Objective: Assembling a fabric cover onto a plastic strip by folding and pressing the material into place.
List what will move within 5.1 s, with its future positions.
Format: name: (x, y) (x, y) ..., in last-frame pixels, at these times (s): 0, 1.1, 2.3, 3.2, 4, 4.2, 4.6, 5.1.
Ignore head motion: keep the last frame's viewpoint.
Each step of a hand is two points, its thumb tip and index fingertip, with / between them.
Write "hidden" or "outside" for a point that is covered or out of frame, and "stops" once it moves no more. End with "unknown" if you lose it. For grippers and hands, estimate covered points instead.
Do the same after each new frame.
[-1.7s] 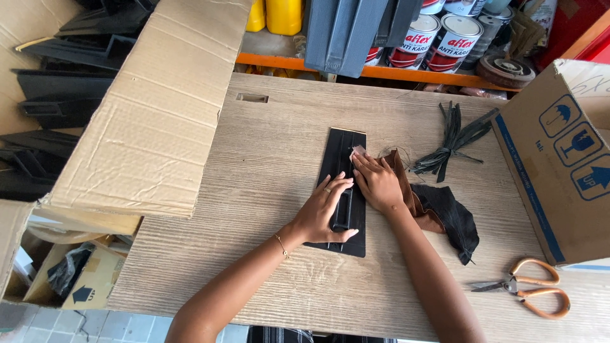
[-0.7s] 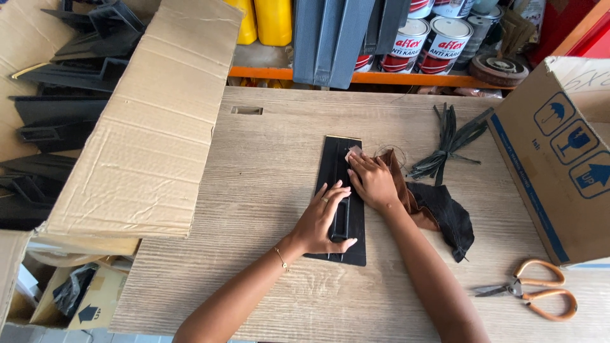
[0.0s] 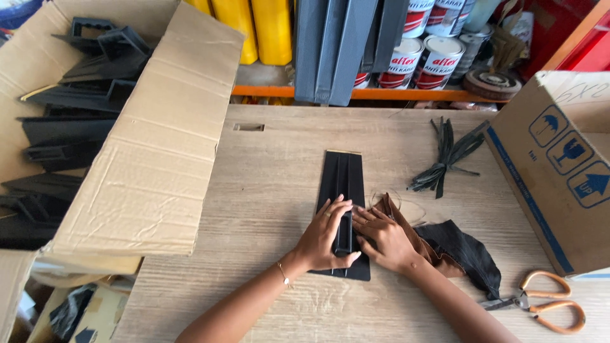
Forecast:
brown and black cloth: (433, 246) (432, 249) (418, 198) (416, 203) (425, 222) (419, 208) (413, 195) (430, 218)
right hand: (357, 239)/(348, 223) (363, 278)/(354, 260) (352, 198)/(345, 173) (352, 184)/(348, 164) (355, 229)/(348, 201) (352, 189)/(348, 169) (349, 173)/(349, 154) (359, 212)/(353, 201)

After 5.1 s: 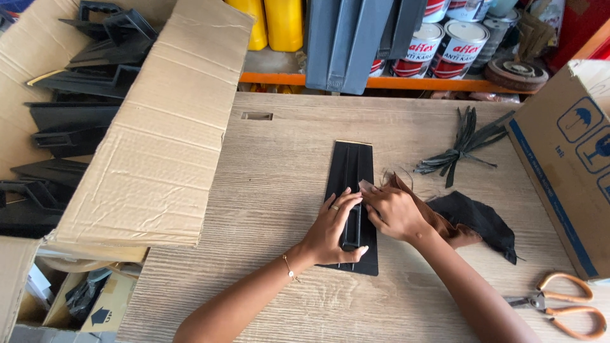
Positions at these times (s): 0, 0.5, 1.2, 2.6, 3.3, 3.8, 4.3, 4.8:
black plastic trowel: (351, 206) (349, 202) (350, 200) (354, 210) (339, 208) (339, 212) stops
brown and black cloth: (444, 217) (429, 202) (437, 224) (451, 218) (429, 220) (467, 220) (445, 220) (441, 214)
left hand: (363, 253)/(361, 201) (360, 252)/(360, 200) (361, 252)/(360, 199) (338, 250)/(355, 196) (348, 211)/(322, 183) (342, 213)/(328, 197) (346, 207)/(326, 180) (342, 211)/(329, 176)
right hand: (369, 208)/(362, 197) (363, 164)/(358, 153) (366, 240)/(359, 227) (371, 215)/(372, 181) (341, 240)/(340, 200) (380, 203)/(391, 174) (358, 215)/(355, 190) (345, 224)/(346, 194)

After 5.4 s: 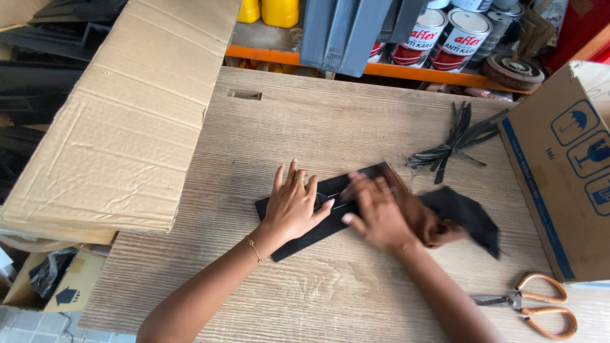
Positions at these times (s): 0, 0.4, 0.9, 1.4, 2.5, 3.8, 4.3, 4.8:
black plastic trowel: (326, 207) (325, 207) (331, 207) (329, 208) (328, 206) (339, 226) (339, 220) (335, 222)
brown and black cloth: (436, 214) (427, 214) (414, 216) (449, 224) (406, 204) (441, 243) (441, 226) (452, 209)
left hand: (330, 206)/(314, 180) (328, 204)/(315, 177) (334, 194)/(313, 164) (330, 202)/(317, 173) (329, 204)/(309, 177) (333, 177)/(312, 143) (345, 180)/(322, 142) (341, 178)/(325, 141)
right hand: (340, 217)/(349, 181) (349, 214)/(335, 197) (327, 228)/(332, 206) (378, 188)/(382, 183) (329, 221)/(329, 204) (369, 280)/(364, 249) (369, 224)/(356, 215) (452, 168)/(443, 158)

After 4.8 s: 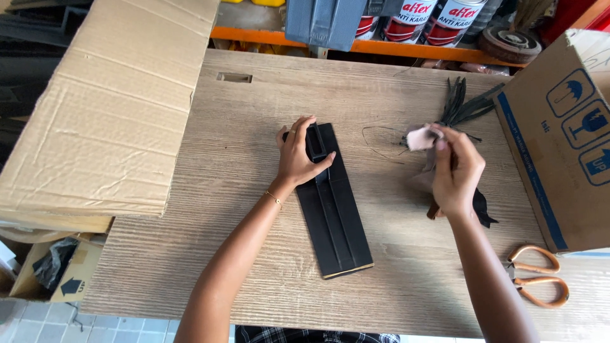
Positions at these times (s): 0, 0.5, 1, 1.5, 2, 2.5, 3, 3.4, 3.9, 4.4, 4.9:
black plastic trowel: (328, 200) (325, 203) (325, 202) (326, 202) (327, 202) (325, 203) (323, 204) (313, 215) stops
brown and black cloth: (442, 181) (420, 202) (414, 197) (413, 213) (418, 205) (423, 227) (408, 171) (413, 170) (417, 173) (406, 187) (417, 175)
left hand: (333, 156)/(315, 120) (341, 160)/(321, 118) (341, 162)/(322, 118) (340, 160)/(322, 119) (339, 160)/(322, 117) (340, 163)/(322, 118) (338, 167)/(321, 115) (338, 176)/(332, 128) (339, 180)/(335, 136) stops
right hand: (441, 139)/(432, 129) (348, 237)/(337, 216) (343, 233)/(333, 206) (348, 268)/(337, 231) (335, 220)/(331, 184) (347, 286)/(337, 235) (336, 162)/(327, 144) (338, 173)/(328, 154) (348, 176)/(347, 174) (331, 215)/(329, 196) (343, 175)/(336, 151)

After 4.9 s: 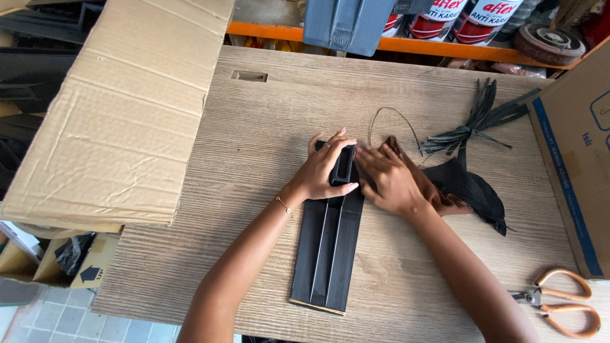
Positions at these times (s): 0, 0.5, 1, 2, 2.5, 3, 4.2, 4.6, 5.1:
brown and black cloth: (440, 188) (448, 190) (438, 191) (435, 196) (436, 200) (440, 201) (431, 213) (420, 235) (443, 227)
right hand: (360, 183)/(354, 158) (358, 181)/(360, 157) (355, 199)/(355, 189) (361, 228)/(355, 222) (352, 211)/(351, 206) (360, 197)/(358, 195) (352, 242)/(346, 227) (350, 286)/(336, 270) (354, 216)/(353, 210)

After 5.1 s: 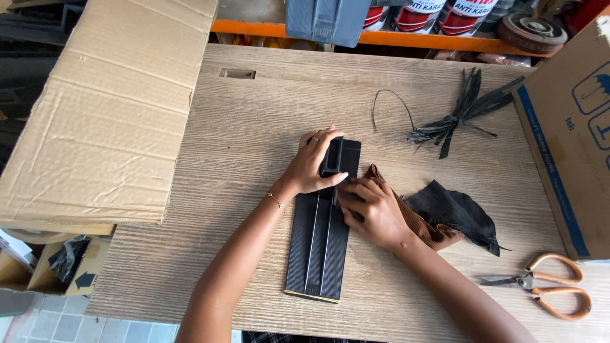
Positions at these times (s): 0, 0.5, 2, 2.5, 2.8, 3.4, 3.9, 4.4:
brown and black cloth: (429, 217) (438, 213) (429, 182) (432, 186) stops
right hand: (342, 210)/(341, 204) (354, 192)/(355, 167) (344, 161)/(346, 135) (341, 173)/(339, 158) (353, 160)/(352, 147) (350, 169)/(347, 146) (353, 163)/(352, 142) (355, 159)/(356, 142)

